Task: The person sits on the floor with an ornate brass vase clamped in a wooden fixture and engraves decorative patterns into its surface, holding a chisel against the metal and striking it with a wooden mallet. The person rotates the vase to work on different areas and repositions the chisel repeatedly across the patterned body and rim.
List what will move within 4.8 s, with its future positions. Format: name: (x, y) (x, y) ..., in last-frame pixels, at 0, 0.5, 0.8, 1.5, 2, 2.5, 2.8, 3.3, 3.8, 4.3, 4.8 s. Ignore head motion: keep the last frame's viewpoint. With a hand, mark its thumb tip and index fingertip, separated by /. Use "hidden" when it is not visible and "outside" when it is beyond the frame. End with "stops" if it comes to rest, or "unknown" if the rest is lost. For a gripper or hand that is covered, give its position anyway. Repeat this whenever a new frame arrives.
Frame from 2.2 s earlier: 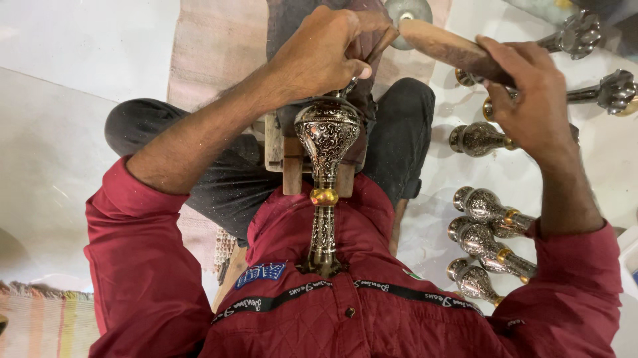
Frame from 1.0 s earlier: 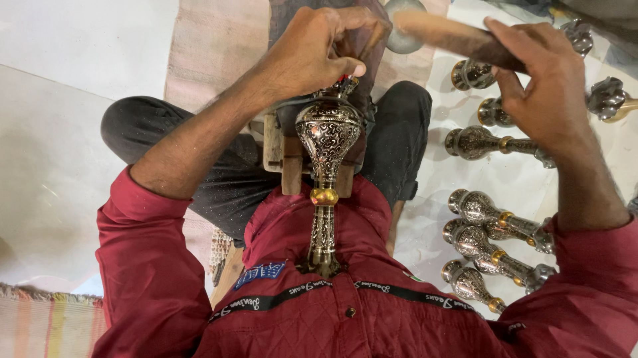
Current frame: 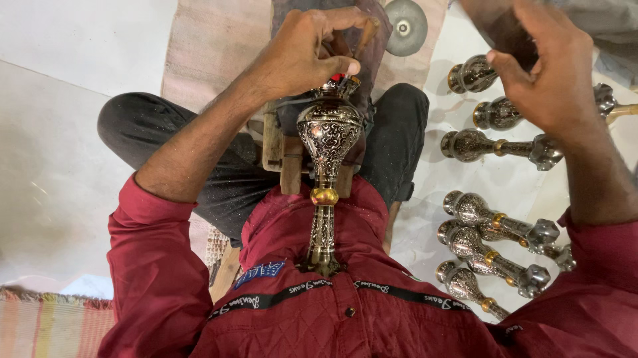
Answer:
wooden-handled chisel: (360, 50) (357, 51) (354, 50) (347, 49) (340, 49) (332, 50) (330, 47) (325, 49) (320, 50) (315, 52) (313, 52)
flat wooden mallet: (500, 22) (504, 18) (446, 19) (437, 6) outside outside outside (397, 0) outside outside (371, 82)
left hand: (358, 70)/(370, 20) (354, 67)/(365, 22) (351, 69)/(362, 27) (351, 66)/(359, 20) (346, 62)/(351, 17) (342, 63)/(343, 15) (342, 61)/(346, 20) (341, 62)/(343, 15) (336, 59)/(333, 6) (334, 59)/(328, 12) (333, 58)/(326, 3)
right hand: (494, 52)/(497, 16) (496, 49)/(504, 9) (501, 41)/outside (509, 26)/outside (501, 23)/outside (495, 14)/outside (491, 5)/outside (481, 2)/outside outside outside outside

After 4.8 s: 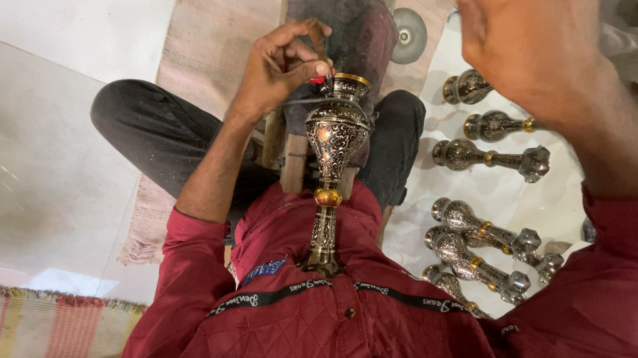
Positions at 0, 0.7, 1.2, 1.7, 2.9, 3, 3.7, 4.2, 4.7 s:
wooden-handled chisel: (321, 53) (244, 91) (249, 139) (241, 138) (286, 208) (289, 210) (249, 156) (368, 69) (373, 74)
flat wooden mallet: (374, 86) (374, 162) (347, 168) (347, 163) (378, 167) (378, 167) (400, 144) (412, 109) (415, 103)
left hand: (340, 60)/(338, 4) (258, 89)/(235, 61) (260, 143)/(236, 119) (254, 143)/(228, 118) (315, 228)/(316, 201) (317, 229)/(323, 200) (257, 176)/(261, 171) (378, 74)/(373, 58) (369, 87)/(389, 54)
right hand: (474, 8)/(482, 9) (351, 183)/(346, 174) (318, 221)/(297, 187) (310, 218)/(309, 185) (357, 179)/(356, 173) (357, 179)/(355, 172) (391, 165)/(389, 157) (404, 152)/(419, 126) (414, 145)/(432, 114)

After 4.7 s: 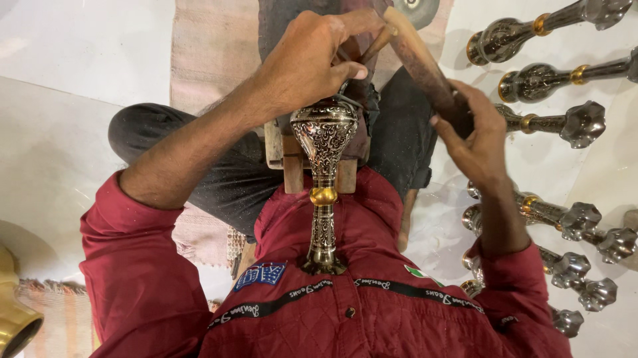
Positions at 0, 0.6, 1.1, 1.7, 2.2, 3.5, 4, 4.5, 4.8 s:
wooden-handled chisel: (370, 54) (368, 48) (367, 46) (364, 42) (363, 43) (361, 37) (360, 36) (357, 35) (355, 35)
flat wooden mallet: (429, 74) (481, 38) (493, 31) (459, 30) (465, 24) outside outside outside outside
left hand: (367, 68)/(383, 28) (365, 62)/(380, 22) (364, 63)/(368, 34) (363, 59)/(364, 34) (361, 58)/(370, 19) (362, 54)/(368, 7) (358, 56)/(364, 8) (358, 55)/(362, 14) (355, 55)/(359, 18)
right hand: (433, 120)/(450, 83) (470, 77)/(482, 21) (480, 71)/(489, 18) (501, 66)/(507, 16) (511, 61)/(507, 7) (513, 34)/outside (515, 33)/outside (527, 18)/outside (530, 14)/outside

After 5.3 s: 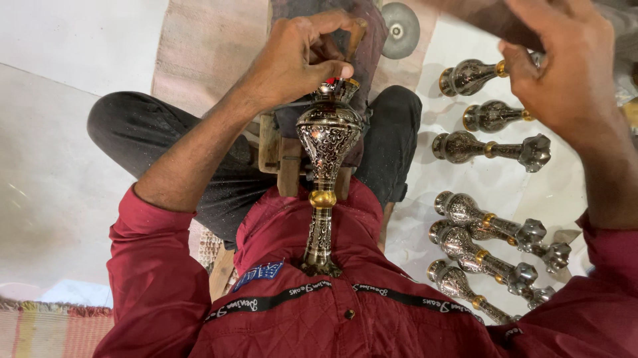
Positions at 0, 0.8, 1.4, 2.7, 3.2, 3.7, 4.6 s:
wooden-handled chisel: (350, 52) (344, 51) (336, 52) (325, 54) (318, 53) (316, 53) (307, 59)
flat wooden mallet: (488, 14) (487, 9) (477, 5) (401, 9) (395, 4) (360, 2) hidden
left hand: (350, 73)/(358, 34) (348, 70)/(351, 36) (341, 66)/(344, 27) (336, 66)/(337, 27) (334, 66)/(332, 28) (331, 65)/(329, 27) (320, 59)/(313, 20)
right hand: (508, 50)/(506, 2) (499, 40)/(508, 10) (516, 36)/(508, 6) (486, 18)/(489, 7) (490, 4)/outside (463, 2)/outside unknown

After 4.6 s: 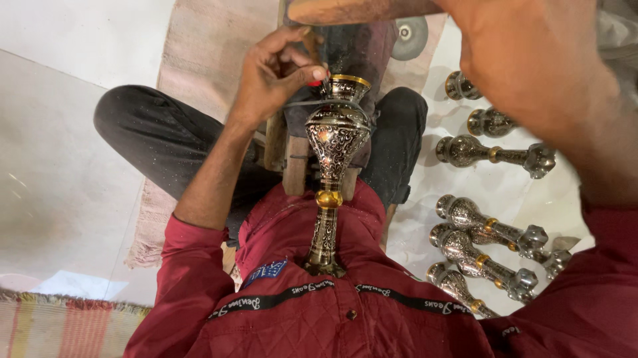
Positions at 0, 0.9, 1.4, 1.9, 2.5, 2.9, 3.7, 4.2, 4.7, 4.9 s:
wooden-handled chisel: (316, 58) (306, 220) (302, 213) (302, 212) (275, 196) (305, 90) (369, 68) (373, 64) stops
flat wooden mallet: hidden (401, 153) (398, 149) (397, 151) (395, 153) (451, 97) (429, 82) (454, 76) (452, 71) (485, 65)
left hand: (330, 58)/(324, 18) (332, 232)/(309, 240) (324, 241)/(331, 226) (333, 222)/(327, 215) (296, 193)/(284, 204) (305, 104)/(304, 88) (364, 85)/(366, 68) (369, 82)/(370, 63) stops

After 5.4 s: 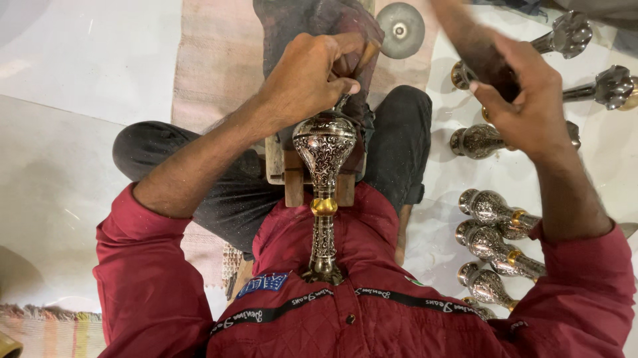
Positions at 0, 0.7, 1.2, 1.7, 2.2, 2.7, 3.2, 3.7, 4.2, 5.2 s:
wooden-handled chisel: (360, 66) (359, 64) (357, 62) (355, 61) (354, 61) (352, 59) (349, 60) (347, 59) (343, 59) (335, 59)
flat wooden mallet: (475, 44) (470, 42) (496, 37) (473, 40) (472, 35) (439, 36) (465, 18) (484, 16) (448, 21) (456, 4)
left hand: (356, 84)/(349, 72) (356, 81)/(351, 68) (354, 80)/(353, 64) (354, 80)/(353, 60) (351, 80)/(353, 55) (350, 81)/(355, 50) (349, 79)/(349, 54) (346, 80)/(351, 46) (344, 78)/(349, 46) (339, 79)/(338, 49)
right hand: (477, 89)/(479, 34) (486, 81)/(483, 31) (488, 75)/(494, 17) (486, 73)/(487, 16) (491, 67)/(495, 15) (496, 60)/(480, 17) (496, 49)/(483, 6) (492, 51)/(478, 4) (501, 41)/outside (492, 37)/outside

